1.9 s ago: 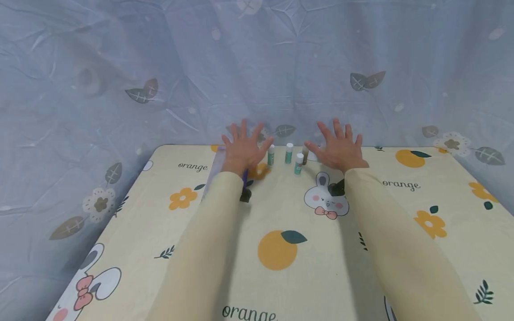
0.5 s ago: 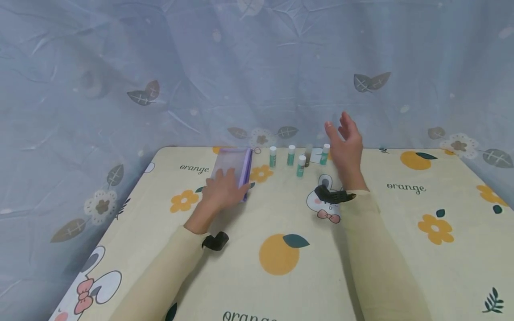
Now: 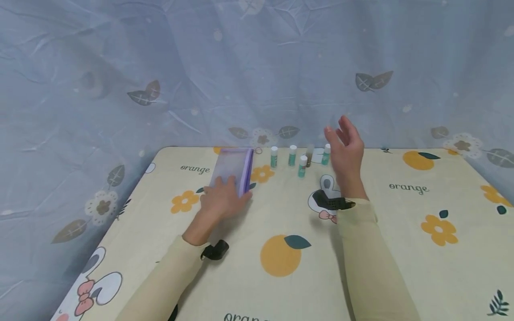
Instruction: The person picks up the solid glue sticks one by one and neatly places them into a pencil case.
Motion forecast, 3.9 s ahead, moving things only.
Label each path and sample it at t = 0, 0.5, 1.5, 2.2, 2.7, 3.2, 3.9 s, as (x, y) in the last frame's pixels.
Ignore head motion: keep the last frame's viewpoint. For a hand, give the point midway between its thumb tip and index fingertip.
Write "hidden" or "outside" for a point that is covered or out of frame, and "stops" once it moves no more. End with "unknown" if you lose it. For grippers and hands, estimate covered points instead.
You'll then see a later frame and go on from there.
right hand: (335, 121) (328, 128) (321, 138) (332, 142) (328, 148) (326, 152) (326, 153)

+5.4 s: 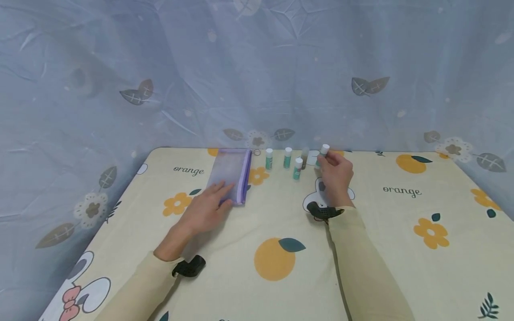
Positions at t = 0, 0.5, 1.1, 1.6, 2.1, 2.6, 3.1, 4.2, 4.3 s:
green glue stick with white cap: (322, 155) (324, 147) (322, 138) (321, 135) (320, 134) (318, 136) (313, 135) (299, 131) (295, 132)
right hand: (322, 153) (323, 146) (321, 135) (320, 132) (319, 132) (318, 132) (312, 131) (298, 129) (295, 129)

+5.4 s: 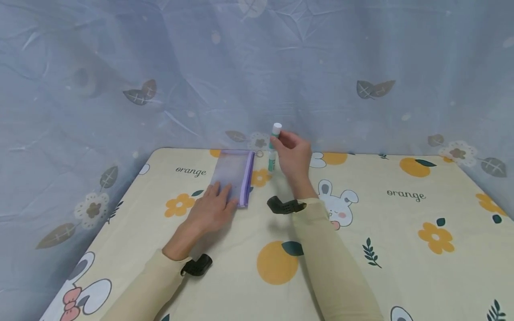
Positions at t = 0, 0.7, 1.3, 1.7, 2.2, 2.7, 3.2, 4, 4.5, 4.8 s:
green glue stick with white cap: (275, 136) (266, 137) (264, 143) (262, 146) (257, 153) (256, 161) (255, 164) stops
right hand: (273, 134) (264, 135) (262, 141) (261, 144) (256, 151) (254, 158) stops

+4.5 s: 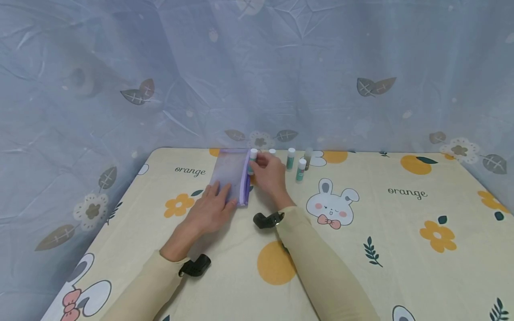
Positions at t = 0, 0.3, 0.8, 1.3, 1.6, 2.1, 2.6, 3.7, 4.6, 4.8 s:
green glue stick with white cap: (252, 160) (252, 163) (251, 168) (251, 168) (248, 169) (234, 173) stops
right hand: (251, 159) (251, 161) (248, 168) (247, 169) (247, 169) (247, 170) (248, 167) (247, 152) (250, 140) (250, 139)

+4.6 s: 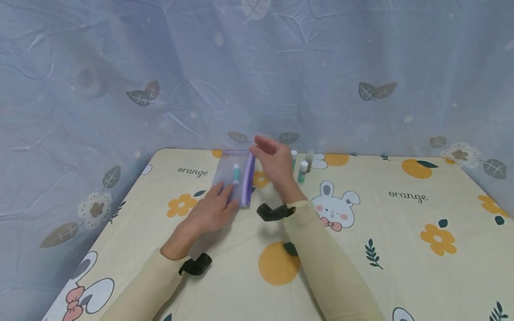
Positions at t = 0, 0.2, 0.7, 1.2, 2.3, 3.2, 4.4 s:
right hand: (252, 141) (253, 140) (253, 139) (269, 133) (304, 127) (321, 126) (318, 135)

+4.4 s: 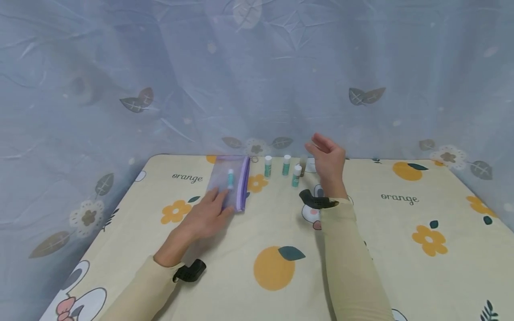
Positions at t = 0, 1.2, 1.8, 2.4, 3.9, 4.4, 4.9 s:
right hand: (310, 139) (305, 151) (303, 154) (303, 156) (303, 158) (304, 157) (305, 151)

